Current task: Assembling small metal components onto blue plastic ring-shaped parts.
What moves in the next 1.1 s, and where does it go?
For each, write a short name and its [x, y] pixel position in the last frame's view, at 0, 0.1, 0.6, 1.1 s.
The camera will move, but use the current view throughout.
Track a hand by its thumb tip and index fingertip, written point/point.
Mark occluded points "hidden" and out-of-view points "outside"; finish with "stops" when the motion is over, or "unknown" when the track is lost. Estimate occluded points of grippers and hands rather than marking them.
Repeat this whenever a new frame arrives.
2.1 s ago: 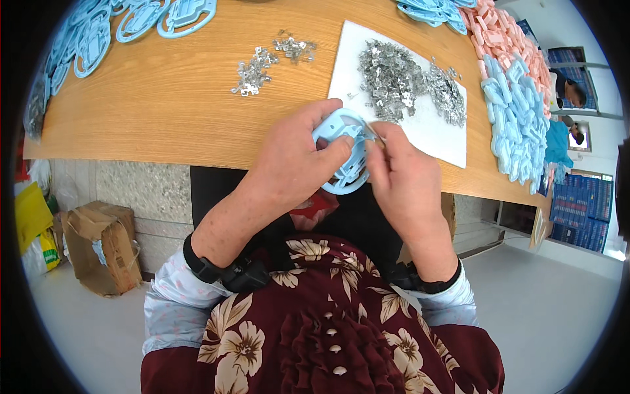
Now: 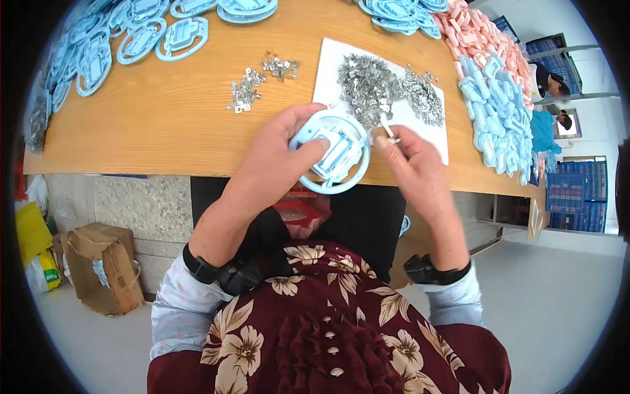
blue plastic ring-shaped part: [332, 152] [332, 160] [326, 168] [316, 160]
thin metal hand tool: [388, 131] [371, 140] [392, 129] [371, 131]
left hand: [327, 141]/[324, 112] [326, 150]/[326, 118] [325, 150]/[342, 133] [318, 142]/[345, 139]
right hand: [379, 142]/[376, 133] [374, 151]/[359, 158] [385, 146]/[372, 148] [342, 145]/[350, 130]

